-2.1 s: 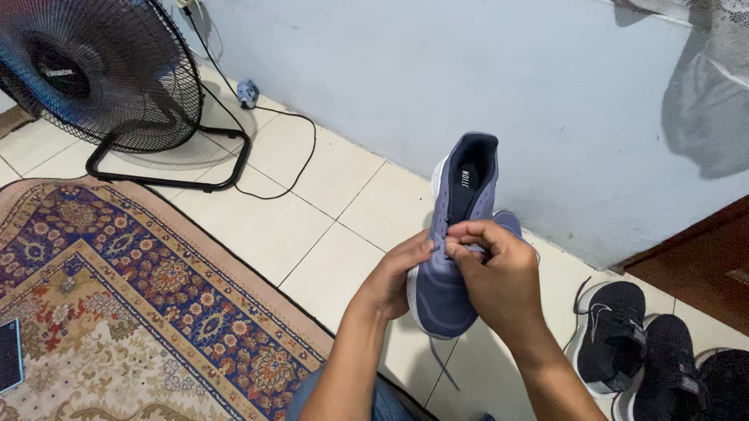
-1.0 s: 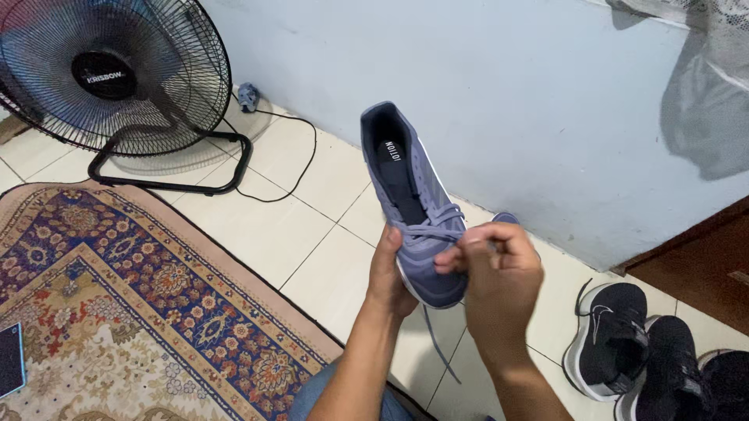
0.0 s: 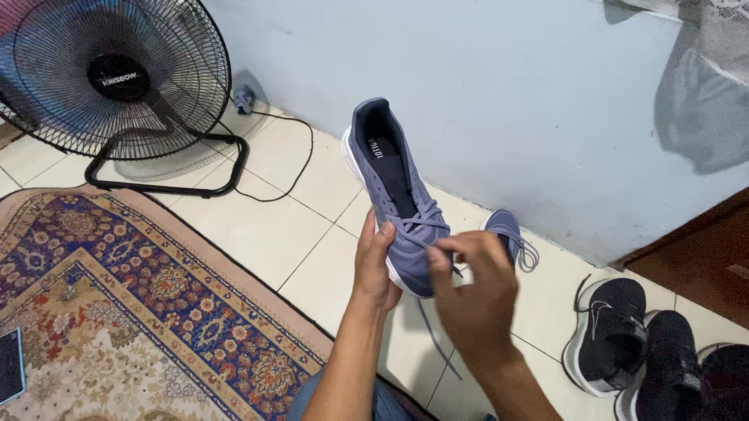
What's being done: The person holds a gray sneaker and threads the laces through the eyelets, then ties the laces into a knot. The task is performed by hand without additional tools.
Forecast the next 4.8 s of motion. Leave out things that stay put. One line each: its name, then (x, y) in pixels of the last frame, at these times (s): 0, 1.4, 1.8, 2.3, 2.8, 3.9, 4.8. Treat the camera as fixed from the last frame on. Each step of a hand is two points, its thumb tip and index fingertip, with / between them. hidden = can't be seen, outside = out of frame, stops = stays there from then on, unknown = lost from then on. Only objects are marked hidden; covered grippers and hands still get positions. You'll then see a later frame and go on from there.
left hand: (389, 223)/(398, 195) (388, 224)/(399, 199) (376, 222)/(398, 198) (374, 222)/(399, 204) (385, 229)/(397, 196) (394, 224)/(389, 198) (386, 232)/(405, 199)
right hand: (431, 249)/(444, 241) (407, 251)/(419, 237) (437, 258)/(442, 261) (466, 279)/(474, 279) (405, 247)/(413, 237) (410, 252)/(422, 236) (465, 274)/(462, 269)

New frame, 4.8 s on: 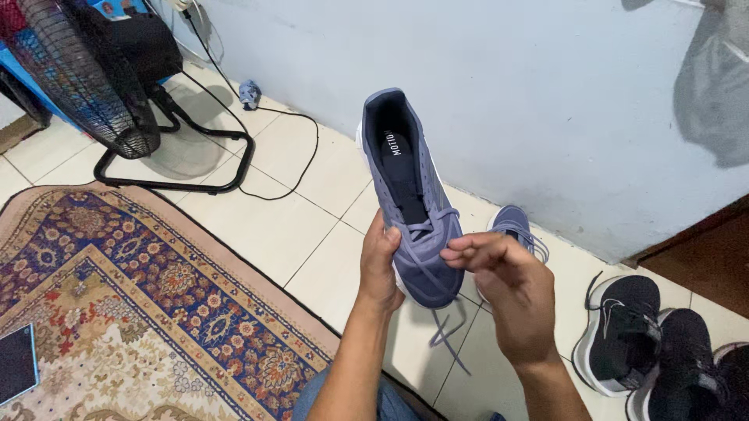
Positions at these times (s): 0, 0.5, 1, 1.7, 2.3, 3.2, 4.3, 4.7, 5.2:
gray-purple sneaker: (412, 201) (406, 201) (418, 209) (407, 215) (404, 225) (376, 209) (397, 216) (394, 225) (403, 239)
gray-purple shoelace: (424, 239) (429, 240) (432, 244) (441, 248) (490, 243) (449, 242) (442, 241) (455, 240) (459, 272)
left hand: (394, 231)/(412, 197) (397, 249)/(403, 199) (393, 236)/(420, 201) (390, 219)/(406, 213) (374, 223)/(402, 228) (343, 211)/(380, 212) (423, 259)/(403, 220) (440, 263)/(418, 234) (438, 282)/(410, 245)
right hand: (474, 274)/(471, 269) (421, 269)/(430, 262) (440, 271)/(446, 277) (517, 286)/(516, 297) (702, 262)/(685, 278) (644, 321)/(638, 326) (480, 266)/(463, 249) (476, 252)/(468, 249) (588, 263)/(568, 251)

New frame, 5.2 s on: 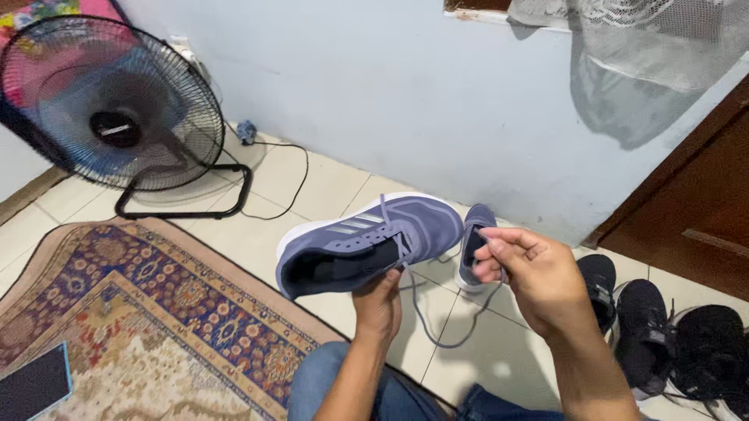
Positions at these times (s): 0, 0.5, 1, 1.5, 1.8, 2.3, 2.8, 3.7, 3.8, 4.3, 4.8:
gray-purple sneaker: (370, 243) (399, 257) (452, 243) (419, 237) (413, 230) (409, 235) (406, 241) (397, 236) (396, 233) (392, 236) (391, 238)
gray-purple shoelace: (407, 260) (434, 256) (461, 245) (427, 241) (407, 243) (401, 245) (411, 245) (398, 246) (396, 246) (398, 248) (401, 250)
left hand: (399, 274)/(377, 249) (433, 293)/(411, 263) (424, 307)/(405, 275) (400, 267)/(400, 256) (400, 263)/(397, 257) (398, 264)/(397, 268) (381, 264)/(377, 258) (382, 264)/(379, 262) (385, 264)/(382, 262) (396, 266)/(390, 263) (396, 268)/(390, 264)
right hand: (494, 242)/(483, 236) (484, 249)/(479, 246) (485, 206)/(482, 205) (459, 218)/(458, 211) (423, 262)/(421, 258) (424, 277)/(423, 273) (436, 311)/(431, 300) (415, 259)/(414, 255) (413, 255)/(414, 253) (409, 254)/(407, 253) (413, 254)/(407, 256)

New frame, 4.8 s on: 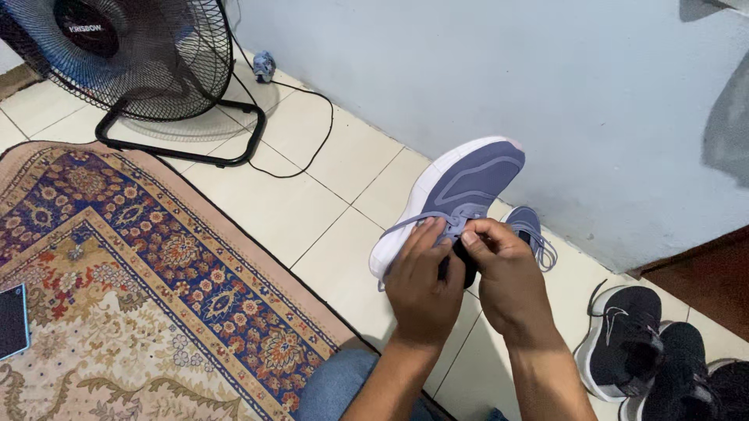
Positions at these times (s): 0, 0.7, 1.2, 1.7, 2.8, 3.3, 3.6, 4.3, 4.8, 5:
gray-purple sneaker: (451, 210) (457, 209) (474, 215) (476, 240) (447, 220) (427, 210) (423, 204) (432, 204) (421, 206) (419, 207)
gray-purple shoelace: (452, 225) (452, 221) (464, 226) (476, 240) (460, 223) (437, 224) (432, 220) (426, 224) (430, 231) (428, 232)
left hand: (449, 247)/(444, 242) (450, 243)/(442, 238) (458, 249)/(453, 241) (454, 250)/(458, 241) (418, 235)/(418, 221) (402, 233)/(400, 228) (403, 235)/(401, 229) (413, 235)/(407, 235) (396, 232)/(394, 228) (389, 227)/(386, 222)
right hand: (467, 232)/(456, 233) (462, 236)/(455, 234) (466, 234)/(467, 221) (504, 218)/(497, 208) (511, 237)/(504, 232) (511, 288)/(514, 282) (484, 276)/(488, 268) (421, 248)/(433, 256) (450, 292)/(449, 292) (454, 285)/(468, 250)

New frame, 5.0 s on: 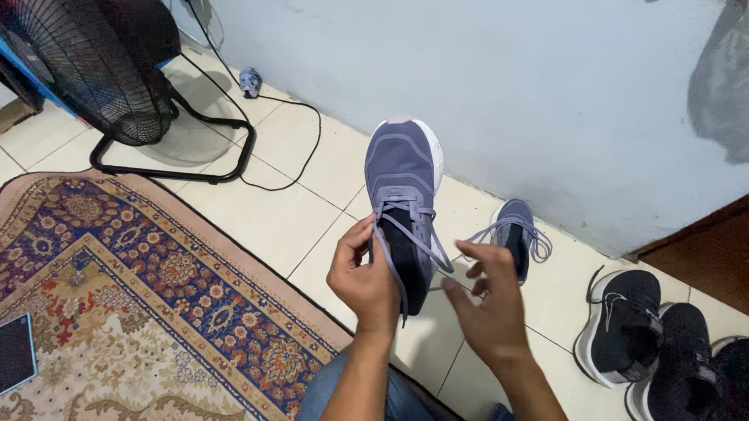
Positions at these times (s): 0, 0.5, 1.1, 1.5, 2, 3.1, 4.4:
gray-purple shoelace: (414, 232) (447, 219) (410, 223) (414, 232) (410, 222) (414, 222) (411, 230)
left hand: (376, 230)/(373, 225) (381, 229)/(379, 228) (395, 236)/(390, 233) stops
right hand: (444, 283)/(456, 247) (535, 231)/(546, 236) (417, 246)/(417, 249) (437, 290)/(449, 297) (406, 241)/(406, 244) (416, 247)/(415, 254) (430, 259)/(438, 276)

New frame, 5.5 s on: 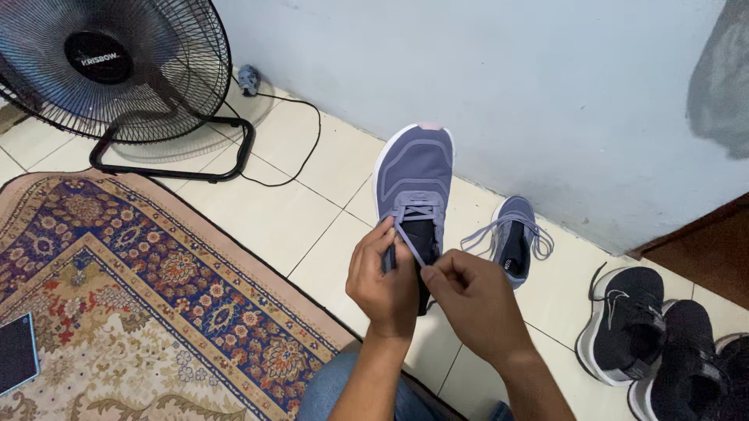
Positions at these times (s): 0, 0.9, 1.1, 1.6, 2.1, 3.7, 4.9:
gray-purple sneaker: (414, 208) (421, 213) (423, 215) (471, 229) (456, 236) (374, 182) (399, 180)
gray-purple shoelace: (407, 232) (416, 227) (419, 226) (477, 229) (475, 228) hidden (420, 192)
left hand: (395, 238)/(392, 236) (400, 238)/(396, 236) (409, 243)/(402, 241) (355, 214)/(401, 222) (378, 226)/(448, 227) (351, 234)/(379, 200) (365, 242)/(403, 204)
right hand: (425, 271)/(431, 289) (455, 253)/(457, 234) (449, 248)/(456, 231) (508, 202)/(500, 194) (486, 185)/(480, 160) unknown

